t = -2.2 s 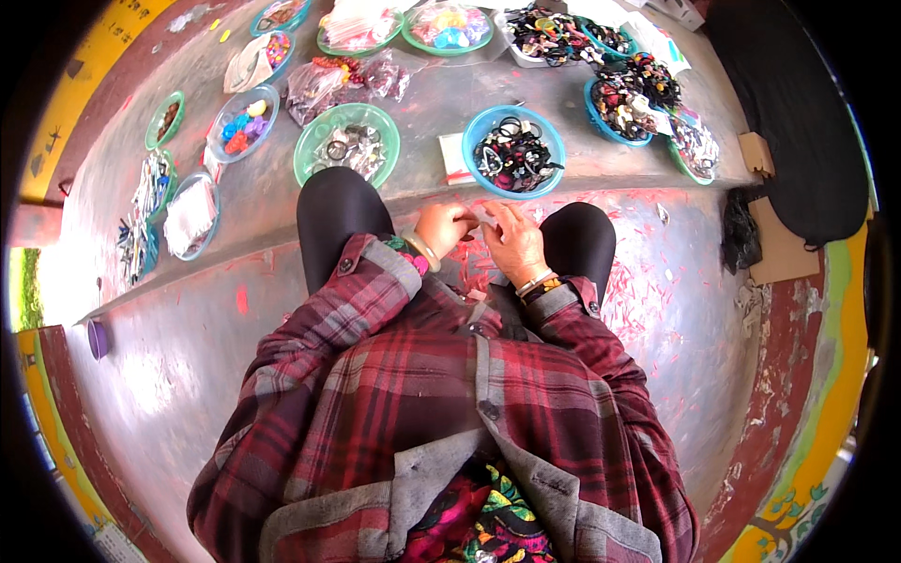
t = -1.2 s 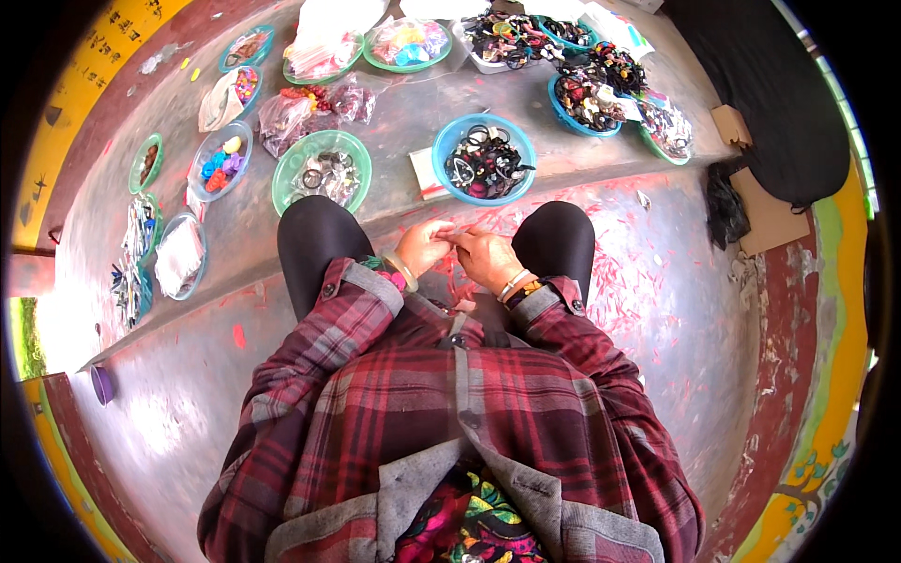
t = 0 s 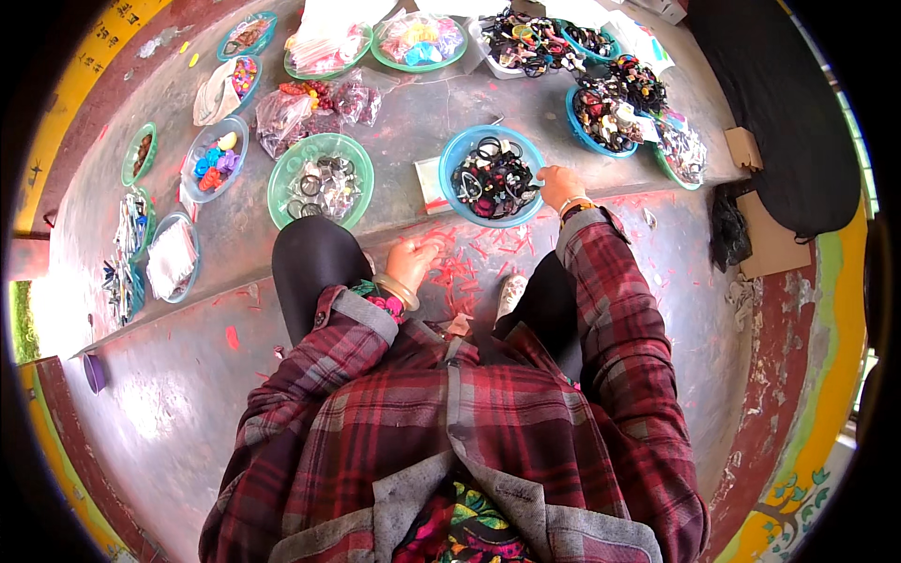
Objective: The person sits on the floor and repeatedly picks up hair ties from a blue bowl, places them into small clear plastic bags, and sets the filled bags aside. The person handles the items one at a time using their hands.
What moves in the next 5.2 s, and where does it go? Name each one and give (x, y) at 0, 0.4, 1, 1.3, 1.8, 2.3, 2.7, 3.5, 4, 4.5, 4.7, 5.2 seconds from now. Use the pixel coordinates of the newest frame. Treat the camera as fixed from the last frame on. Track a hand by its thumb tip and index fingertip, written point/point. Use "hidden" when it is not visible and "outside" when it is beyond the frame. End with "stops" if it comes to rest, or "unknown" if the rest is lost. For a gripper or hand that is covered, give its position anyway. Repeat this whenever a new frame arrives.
small clear plastic bag: (438, 243) (443, 247) (437, 239) (441, 260) (426, 267) (432, 271) (438, 273) (451, 285) (451, 289) stops
black hair tie with ornament: hidden hidden (525, 175) (484, 257) (466, 278) (471, 271) (455, 288) (458, 287) (458, 293) (463, 295) (464, 297) (457, 296)
left hand: (435, 245)/(442, 242) (442, 246)/(449, 247) (435, 241)/(446, 242) (442, 268)/(458, 266) (431, 278)/(447, 276) (435, 275)/(447, 276) (441, 282)/(455, 277) (441, 285)/(455, 278) (450, 292)/(452, 291) (450, 292)/(462, 282) stops
right hand: (546, 183)/(539, 178) (540, 181)/(539, 180) (537, 177)/(535, 174) (505, 248)/(505, 242) (477, 279)/(476, 268) (482, 281)/(489, 261) (468, 291)/(467, 276) (475, 299)/(476, 289) (464, 299)/(465, 292) (468, 294)/(469, 286) (470, 289)/(467, 283) (472, 289)/(466, 276)

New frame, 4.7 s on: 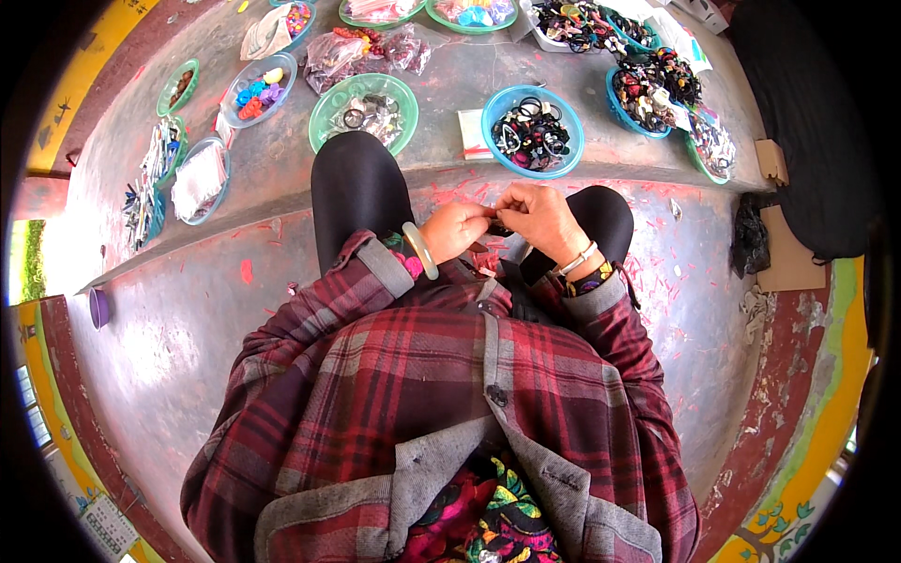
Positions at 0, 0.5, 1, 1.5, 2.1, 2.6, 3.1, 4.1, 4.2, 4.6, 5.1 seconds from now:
small clear plastic bag: (493, 220) (489, 221) (486, 215) (481, 221) (478, 217) (493, 179) (479, 199) (501, 196) (498, 199) (488, 206) (484, 204)
black hair tie with ornament: (498, 227) (492, 223) (490, 216) (481, 228) (478, 224) (501, 186) (479, 205) (504, 197) (499, 202) (490, 206) (480, 211)
left hand: (485, 221)/(497, 217) (485, 211)/(500, 216) (480, 203)/(496, 203) (479, 200)/(496, 206) (477, 198)/(496, 201) (475, 188)/(488, 182) (479, 195)/(489, 191) (475, 189)/(476, 162) (480, 196)/(481, 170) (481, 192)/(490, 193) (478, 188)/(487, 192)
right hand: (506, 216)/(503, 211) (508, 217)/(504, 203) (502, 213)/(502, 193) (504, 215)/(497, 208) (492, 228)/(487, 219) (530, 182)/(523, 178) (505, 193)/(499, 188) (498, 207)/(498, 197) (501, 214)/(506, 202) (493, 220)/(496, 211) (495, 203)/(506, 189)

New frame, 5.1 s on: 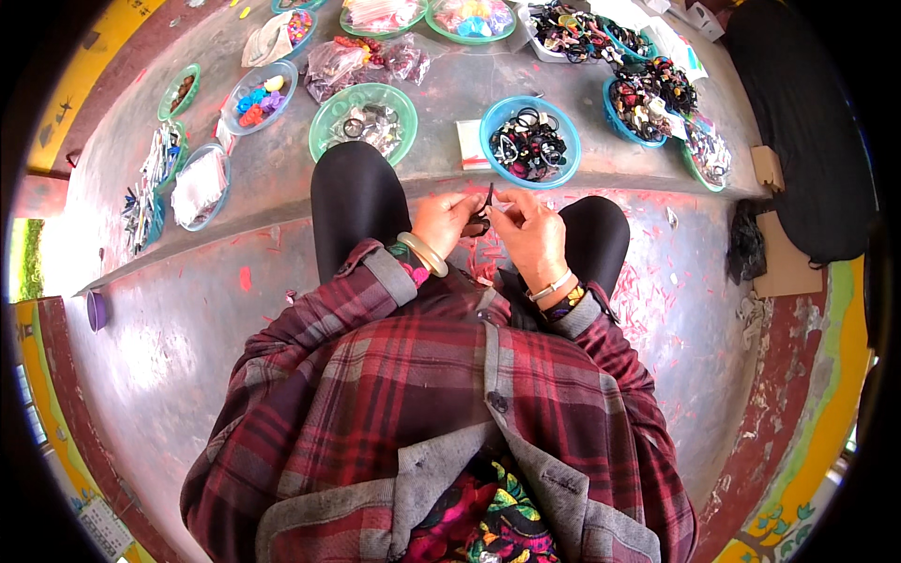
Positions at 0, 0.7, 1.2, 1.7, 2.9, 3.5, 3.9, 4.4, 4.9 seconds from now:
small clear plastic bag: (483, 214) (487, 224) (487, 230) (491, 237) (484, 224) (487, 224) (484, 225) (485, 225) (477, 223)
black hair tie with ornament: (479, 221) (485, 233) (486, 240) (491, 246) (484, 233) (487, 229) (483, 230) (482, 235) (474, 233)
left hand: (476, 198)/(485, 202) (485, 214)/(494, 212) (485, 223)/(497, 216) (492, 237)/(507, 218) (474, 203)/(485, 201) (479, 205)/(489, 203) (471, 200)/(482, 199) stops
right hand: (493, 213)/(505, 200) (500, 221)/(497, 217) (495, 225)/(498, 224) (501, 232)/(505, 238) (495, 217)/(493, 211) (501, 215)/(499, 213) (497, 217)/(497, 216) (509, 211)/(504, 212) (517, 205)/(517, 201)

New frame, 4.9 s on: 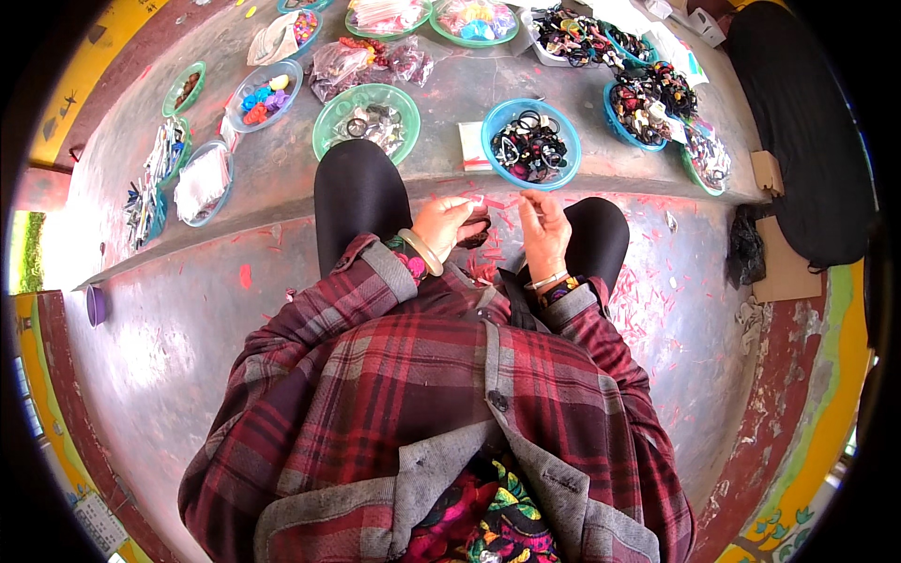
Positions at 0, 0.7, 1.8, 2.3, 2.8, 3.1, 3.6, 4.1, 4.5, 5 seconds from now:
small clear plastic bag: (477, 222) (480, 229) (480, 230) (480, 231) (482, 223) (479, 223) (483, 225) (485, 224) (478, 225) (459, 211)
black hair tie with ornament: (474, 232) (478, 234) (479, 234) (480, 235) (480, 227) (474, 230) (480, 231) (476, 231) (474, 232) (458, 219)
left hand: (469, 203)/(482, 203) (480, 230)/(480, 230) (477, 238)/(477, 236) (477, 237)/(480, 236) (478, 226)/(482, 227) (477, 214)/(485, 218) (478, 230)/(484, 228) (481, 227)/(487, 223) (477, 217)/(486, 219) (452, 192)/(463, 194)
right hand: (517, 204)/(517, 200) (489, 230)/(492, 228) (488, 231)/(492, 230) (488, 230)/(492, 228) (494, 223)/(494, 217) (496, 218)/(496, 212) (489, 228)/(494, 225) (494, 223)/(498, 220) (504, 213)/(501, 211) (523, 204)/(523, 202)

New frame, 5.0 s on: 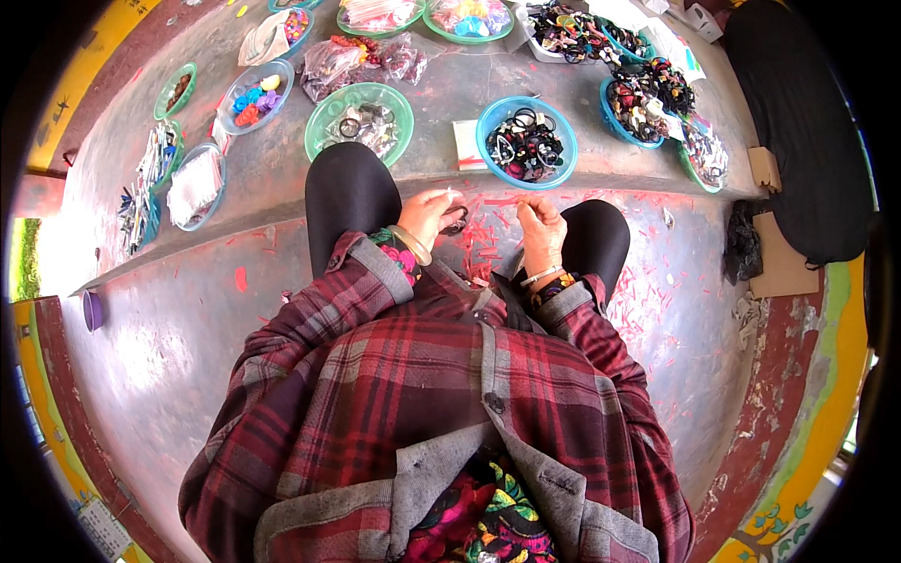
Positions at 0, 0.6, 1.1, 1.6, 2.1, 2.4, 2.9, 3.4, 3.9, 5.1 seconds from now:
small clear plastic bag: (455, 213) (445, 203) (452, 207) (449, 209) (463, 214) (470, 216) (481, 223) stops
black hair tie with ornament: (453, 221) (442, 211) (450, 217) (447, 217) (462, 221) (469, 223) (483, 230) (481, 231) (478, 235) (474, 234)
left hand: (447, 194)/(459, 195) (434, 186)/(444, 186) (440, 190)/(451, 193) (439, 192)/(450, 193) (451, 194)/(464, 197) (452, 191)/(468, 195) (460, 197)/(477, 200) (468, 208)/(473, 206) stops
right hand: (520, 205)/(519, 203) (621, 188)/(623, 181) (662, 245)/(663, 255) (650, 279)/(663, 258) (669, 237)/(668, 233) (527, 206)/(527, 187) (496, 214)/(493, 208) (494, 214)/(490, 209) (495, 217)/(487, 207) (487, 218)/(483, 212)

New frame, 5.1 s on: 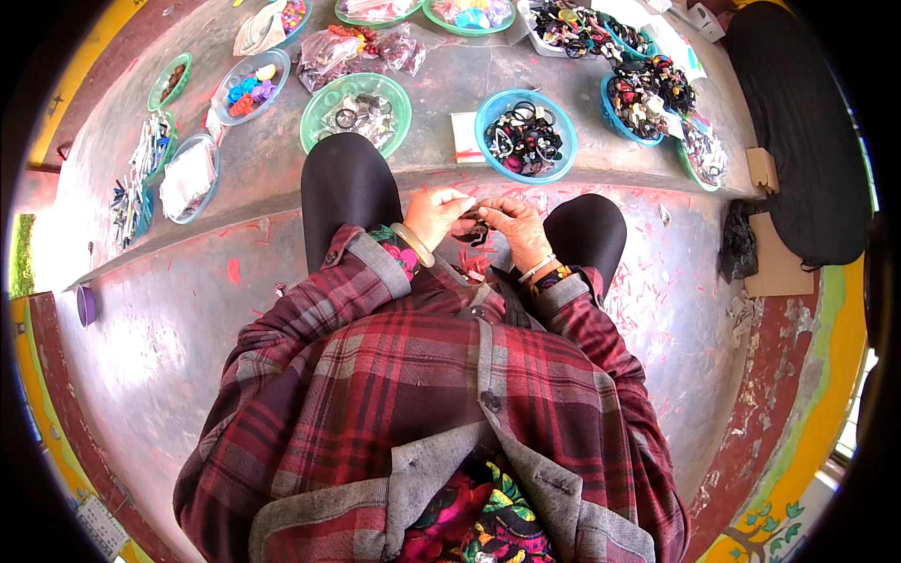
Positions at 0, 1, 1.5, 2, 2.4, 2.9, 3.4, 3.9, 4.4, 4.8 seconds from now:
small clear plastic bag: (473, 221) (474, 219) (471, 227) (474, 223) (473, 229) (453, 193) (346, 130) hidden hidden hidden
black hair tie with ornament: (472, 228) (471, 226) (468, 234) (472, 231) (472, 235) (448, 197) (345, 134) hidden hidden hidden
left hand: (468, 197)/(474, 200) (471, 205)/(467, 209) (474, 207)/(474, 215) (466, 198)/(471, 205) (471, 211)/(473, 214) (438, 176)/(441, 175) (339, 140)/(344, 139) (407, 141)/(410, 143) (453, 172)/(445, 165) (459, 165)/(456, 156)
right hand: (485, 212)/(481, 206) (490, 209)/(489, 211) (481, 220)/(486, 224) (488, 216)/(496, 222) (490, 220)/(496, 223) (513, 193)/(505, 193) (508, 197)/(499, 202) (491, 215)/(486, 222) (484, 246)/(487, 248) (488, 257)/(489, 257)

